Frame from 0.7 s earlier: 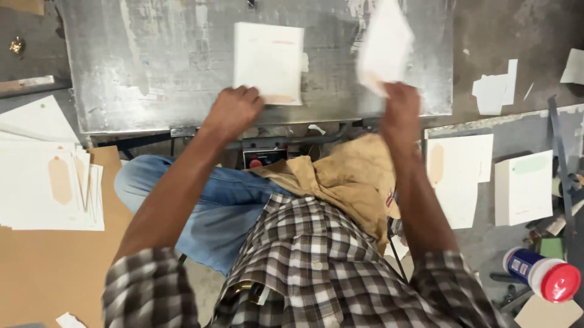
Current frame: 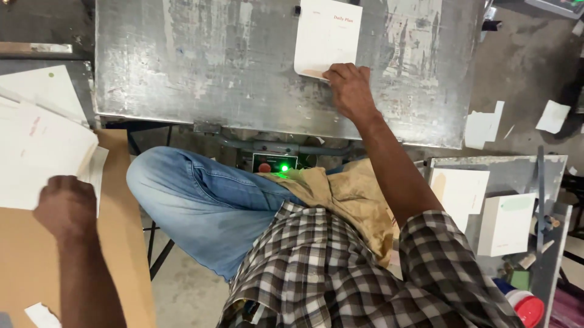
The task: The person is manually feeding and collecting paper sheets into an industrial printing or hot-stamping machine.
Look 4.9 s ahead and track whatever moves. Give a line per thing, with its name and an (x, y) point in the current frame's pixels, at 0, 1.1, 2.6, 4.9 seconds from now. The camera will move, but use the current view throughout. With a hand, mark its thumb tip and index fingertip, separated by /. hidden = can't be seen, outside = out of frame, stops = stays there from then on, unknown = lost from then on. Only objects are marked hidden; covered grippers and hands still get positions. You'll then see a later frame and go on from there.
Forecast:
white printed sheet with peach patch: (47, 150) (66, 159) (66, 159) hidden
white printed sheet with peach patch: (327, 38) hidden (366, 60) (88, 164)
white printed sheet with peach patch: (454, 196) (473, 225) (471, 214) hidden
left hand: (71, 192)/(76, 193) (108, 189)/(101, 184) (340, 104)/(341, 81) (118, 193)/(105, 183)
right hand: (334, 81)/(327, 74) (445, 201)/(468, 199) (450, 204)/(457, 198) (448, 211)/(481, 208)

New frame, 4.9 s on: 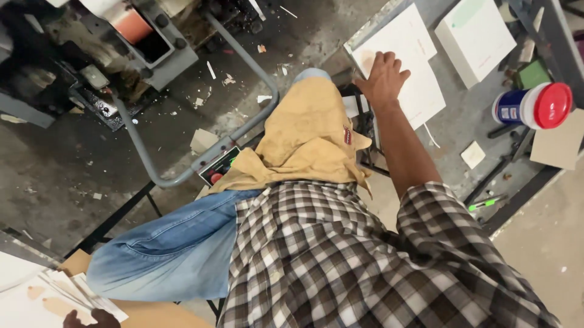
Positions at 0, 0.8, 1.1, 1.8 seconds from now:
white printed sheet with peach patch: (35, 313) outside stops
white printed sheet with peach patch: (400, 75) (390, 58) (400, 63) (190, 19)
left hand: (91, 305)/(71, 309) (43, 266)/(25, 264) (102, 94)/(95, 83) (122, 161)/(118, 160)
right hand: (356, 83)/(379, 56) (372, 72)/(371, 59) (383, 68)/(379, 58) (247, 57)/(229, 49)

